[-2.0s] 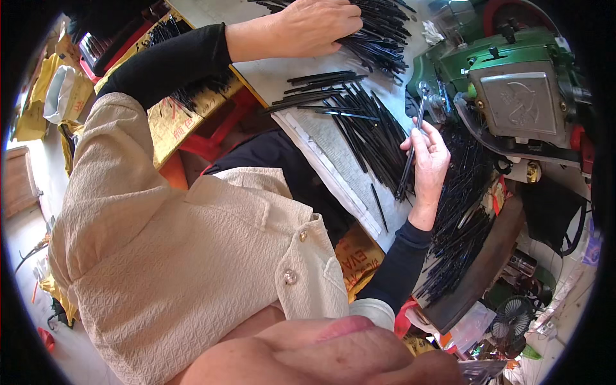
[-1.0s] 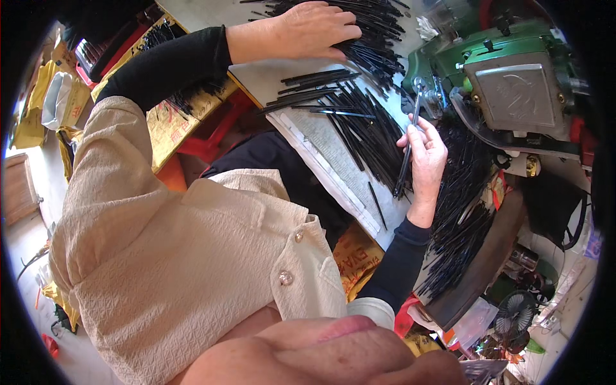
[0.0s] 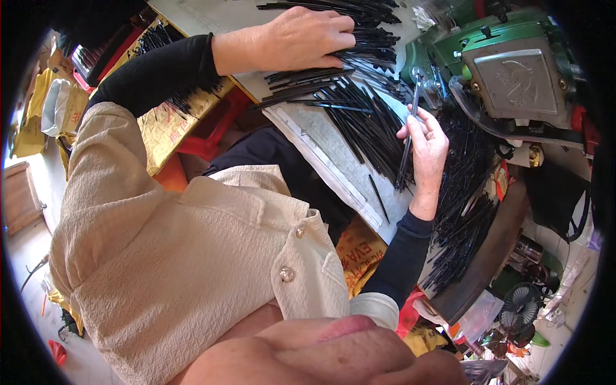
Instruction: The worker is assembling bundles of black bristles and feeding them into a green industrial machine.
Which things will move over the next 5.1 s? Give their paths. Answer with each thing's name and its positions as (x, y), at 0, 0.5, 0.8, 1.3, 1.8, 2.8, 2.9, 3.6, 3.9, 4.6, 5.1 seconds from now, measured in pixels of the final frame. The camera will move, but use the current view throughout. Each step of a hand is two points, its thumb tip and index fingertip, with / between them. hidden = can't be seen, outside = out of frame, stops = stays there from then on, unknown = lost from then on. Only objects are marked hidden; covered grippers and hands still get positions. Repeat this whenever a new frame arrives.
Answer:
bunch of long thin black rods: (358, 56) (354, 47) (351, 47) (361, 48) (352, 47) hidden hidden (326, 54) (326, 54) hidden hidden
thin black rod: hidden hidden hidden hidden hidden hidden hidden (359, 49) (363, 53) (367, 72) (376, 76)
left hand: (342, 57)/(346, 39) (337, 49)/(337, 35) (330, 51)/(342, 24) (333, 54)/(351, 29) (334, 55)/(352, 31) (396, 95)/(396, 85) (395, 96)/(395, 86) (414, 68)/(404, 65) (420, 63)/(410, 65) (425, 77)/(429, 77) (433, 81)/(435, 80)
right hand: (411, 118)/(409, 107) (411, 118)/(409, 107) (410, 119)/(408, 108) (413, 118)/(411, 108) (417, 121)/(413, 109) (423, 123)/(419, 112) (423, 123)/(420, 111) (420, 123)/(418, 111) (418, 118)/(414, 110) (414, 116)/(412, 107) (423, 113)/(418, 105)

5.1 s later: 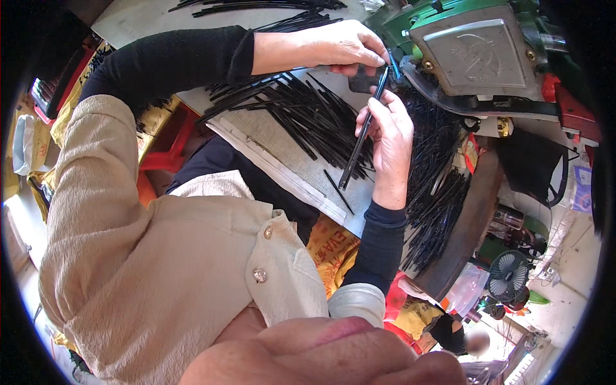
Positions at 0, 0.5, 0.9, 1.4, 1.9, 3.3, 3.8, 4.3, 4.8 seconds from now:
folding black rib assembly: (364, 131) (369, 128) (369, 129) (366, 131) (360, 138) (363, 131) (371, 132) (434, 192) hidden
thin black rod: (322, 66) (328, 65) (329, 64) (327, 64) (323, 104) (328, 94) hidden hidden hidden
left hand: (384, 64)/(387, 63) (390, 63)/(393, 62) (392, 64)/(392, 63) (396, 67)/(377, 71) (387, 72)/(381, 77) (394, 67)/(379, 76) (398, 72)/(375, 80) (292, 54)/(305, 25) (279, 37)/(295, 18)
right hand: (375, 99)/(371, 90) (381, 97)/(377, 88) (382, 97)/(377, 89) (385, 95)/(377, 93) (380, 90)/(377, 87) (384, 82)/(380, 79) (386, 81)/(375, 82) (442, 159)/(435, 154) (432, 152)/(442, 146)

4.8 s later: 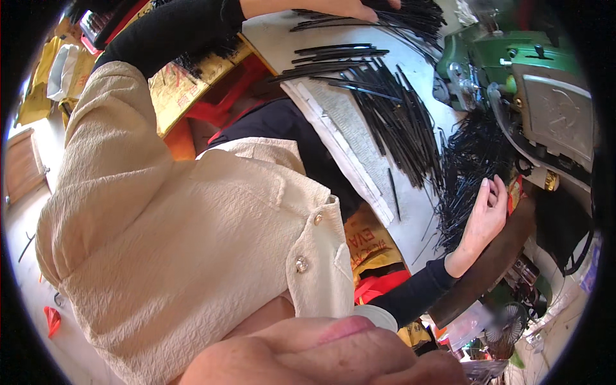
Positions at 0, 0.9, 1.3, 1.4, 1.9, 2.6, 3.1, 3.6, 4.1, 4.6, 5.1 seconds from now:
pile of short black channel rods: (390, 116) (396, 108) (404, 96) (404, 94) (416, 125) stops
thin black wire link: hidden hidden hidden hidden hidden hidden hidden (445, 136) (451, 118) (452, 117) (459, 109)
short black channel rod: hidden hidden hidden hidden hidden hidden hidden (430, 89) (439, 80) (442, 80) (451, 74)
left hand: (380, 20)/(398, 7) (362, 62)/(373, 49) (392, 59)/(405, 51) (400, 65)/(410, 55) (411, 70)/(418, 59) (415, 75)/(415, 66) (417, 67)/(410, 62) (450, 96)/(439, 93) (460, 85)/(447, 89) (458, 84)/(446, 87) (458, 77)/(453, 82)
right hand: (487, 184)/(496, 181) (391, 146)/(417, 116) (399, 128)/(420, 105) (400, 127)/(422, 104) (471, 186)/(471, 192) (470, 172)/(471, 172) (480, 145)/(484, 139) (462, 134)/(465, 132) (464, 116)/(462, 110) (466, 116)/(459, 108) (471, 108)/(464, 100)

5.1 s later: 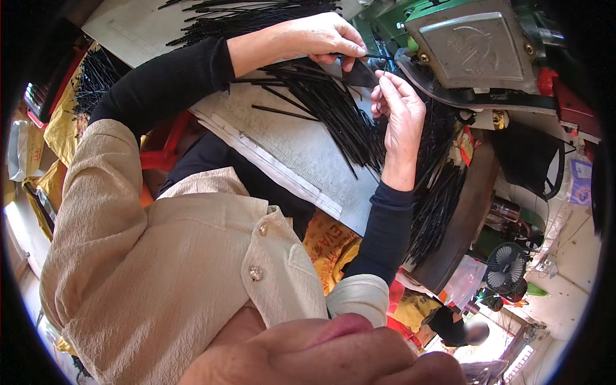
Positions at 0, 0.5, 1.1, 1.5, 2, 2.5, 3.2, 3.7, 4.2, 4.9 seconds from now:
thin black wire link: (373, 85) (373, 83) (375, 84) (389, 86) (373, 86) (372, 94) hidden hidden hidden (380, 76)
short black channel rod: (356, 55) (358, 54) (357, 54) (373, 75) (366, 102) (367, 114) (370, 116) (369, 116) (357, 106) (364, 120)
bundle of long black ribs: hidden hidden hidden (252, 17) (252, 17) (286, 42) (262, 70) stops
long black channel rib: hidden hidden hidden hidden hidden hidden hidden (267, 3) (288, 35) (309, 52)
left hand: (363, 55)/(362, 61) (366, 53)/(363, 57) (365, 53)/(363, 60) (369, 60)/(366, 64) (336, 78)/(336, 67) (280, 48)/(292, 22) (281, 35)/(285, 21) (276, 3)/outside (346, 34)/(339, 33) (361, 54)/(357, 57)
right hand: (385, 79)/(377, 74) (387, 78)/(379, 73) (386, 79)/(378, 74) (394, 87)/(391, 78) (409, 91)/(398, 85) (405, 92)/(395, 85) (403, 91)/(394, 84) (404, 90)/(394, 84) (371, 86)/(362, 78) (371, 86)/(363, 77)

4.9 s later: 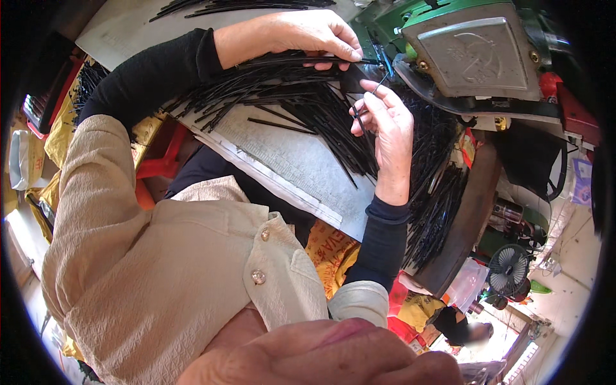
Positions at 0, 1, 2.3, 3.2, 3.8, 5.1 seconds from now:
long black channel rib: (306, 61) (312, 56) (381, 67) (389, 73) (359, 97) (355, 131)
left hand: (360, 62)/(356, 64) (361, 60)/(349, 66) (366, 53)/(350, 58) (377, 59)/(360, 64) (369, 84)/(351, 86) (363, 63)/(360, 61)
right hand: (371, 94)/(362, 85) (373, 90)/(361, 82) (414, 95)/(408, 86) (417, 96)/(410, 88) (371, 99)/(377, 90) (358, 112)/(355, 97)

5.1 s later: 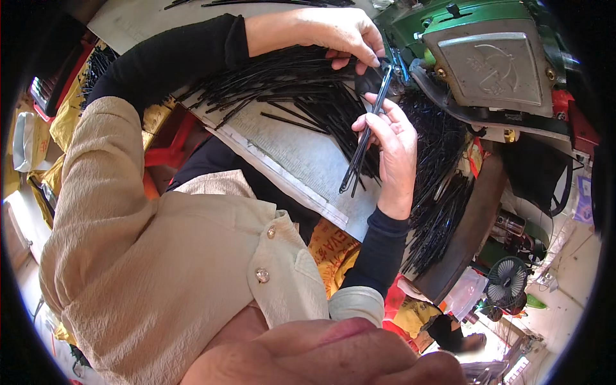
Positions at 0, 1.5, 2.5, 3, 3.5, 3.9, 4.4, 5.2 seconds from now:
thin black rod: hidden (334, 62) (334, 65) (325, 103) (332, 102) (333, 100) (332, 102) hidden
left hand: (378, 64)/(375, 62) (397, 65)/(397, 64) (397, 69)/(385, 74) (398, 77)/(381, 88) (401, 75)/(383, 88) (400, 72)/(381, 86) (400, 76)/(383, 88) (372, 69)/(366, 67)
right hand: (371, 113)/(368, 97) (379, 107)/(375, 92) (388, 102)/(383, 93) (386, 97)/(384, 88) (387, 91)/(386, 84) (386, 86)/(385, 81) (395, 87)/(387, 85) (454, 218)/(460, 216)

